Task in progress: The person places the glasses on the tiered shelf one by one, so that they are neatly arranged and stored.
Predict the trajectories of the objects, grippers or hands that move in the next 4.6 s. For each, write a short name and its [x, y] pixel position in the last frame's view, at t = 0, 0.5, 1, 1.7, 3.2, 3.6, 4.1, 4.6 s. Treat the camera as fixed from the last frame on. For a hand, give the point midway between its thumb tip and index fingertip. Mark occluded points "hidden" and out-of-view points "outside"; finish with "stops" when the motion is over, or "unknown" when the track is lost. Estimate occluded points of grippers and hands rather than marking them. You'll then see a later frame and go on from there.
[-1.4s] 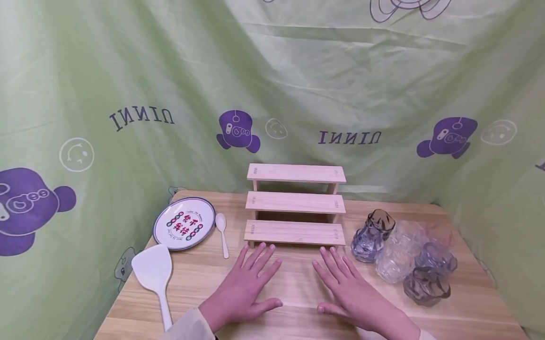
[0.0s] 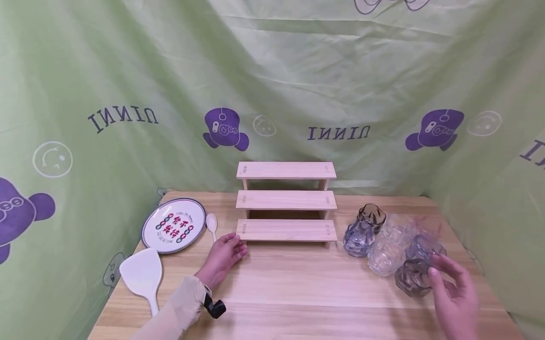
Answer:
smoky gray glass: [415, 278] [420, 279] [418, 278] [419, 257] [253, 157] stops
right hand: [439, 266] [427, 277] [420, 279] [419, 254] [251, 154] [247, 153] [248, 155] [270, 152]

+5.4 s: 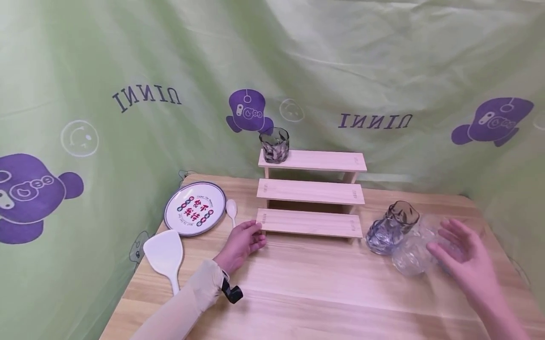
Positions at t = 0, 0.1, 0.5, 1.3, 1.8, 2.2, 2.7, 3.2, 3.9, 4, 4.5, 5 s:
clear faceted glass: [412, 257] [412, 257] [412, 257] [414, 259] [411, 261] [418, 254] [405, 234] [359, 199] [310, 151] [310, 148] stops
right hand: [444, 233] [441, 244] [427, 253] [421, 259] [414, 259] [421, 251] [407, 231] [358, 197] [309, 148] [309, 146] [308, 143] [310, 141]

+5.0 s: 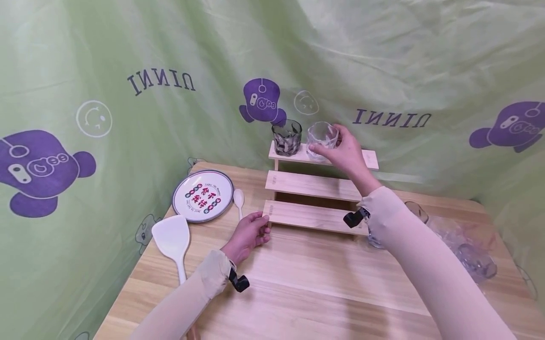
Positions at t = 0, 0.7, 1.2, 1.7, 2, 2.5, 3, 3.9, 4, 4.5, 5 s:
blue tinted glass: [375, 241] [375, 241] [375, 241] [375, 241] [385, 232] [386, 235] [388, 236] [390, 236] [390, 235] [407, 211] [390, 164]
right hand: [323, 136] [364, 163] [391, 203] [392, 218] [389, 224] [395, 231] [393, 235] [393, 234] [394, 233] [412, 205] [394, 157]

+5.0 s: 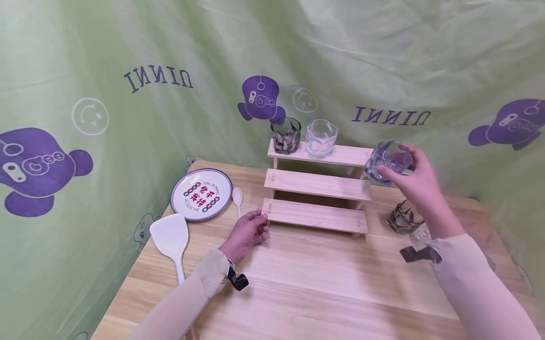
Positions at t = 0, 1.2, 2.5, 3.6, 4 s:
blue tinted glass: [389, 162] [362, 145] stops
right hand: [393, 155] [365, 138] [427, 180] [407, 196] [405, 212]

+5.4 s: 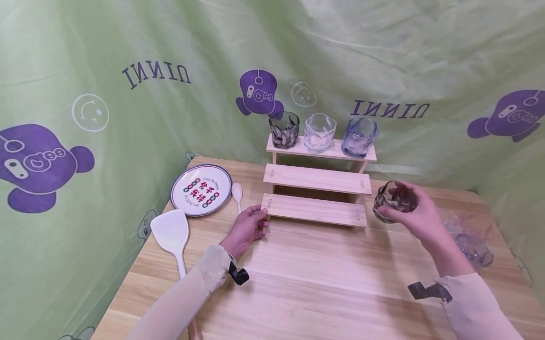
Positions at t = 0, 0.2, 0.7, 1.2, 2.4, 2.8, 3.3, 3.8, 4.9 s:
smoky brown glass: [394, 201] [386, 196] [348, 177] [302, 166] [286, 165] stops
right hand: [390, 197] [381, 192] [343, 174] [299, 162] [284, 161] [287, 161] [328, 179] [407, 191] [421, 205]

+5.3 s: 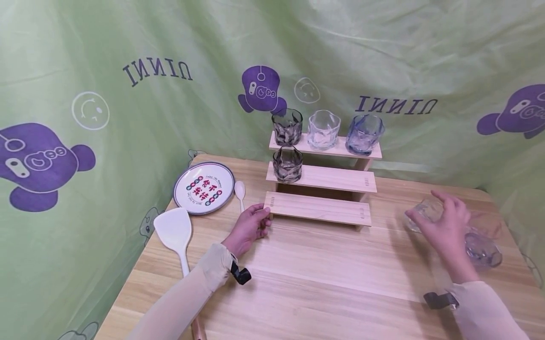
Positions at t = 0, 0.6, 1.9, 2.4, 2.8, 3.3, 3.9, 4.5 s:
clear faceted glass: [425, 216] [420, 214] [411, 204] [392, 184] [361, 173] [331, 168] [322, 166] [323, 168]
right hand: [425, 201] [428, 205] [416, 200] [394, 180] [362, 170] [330, 166] [324, 165] [326, 166]

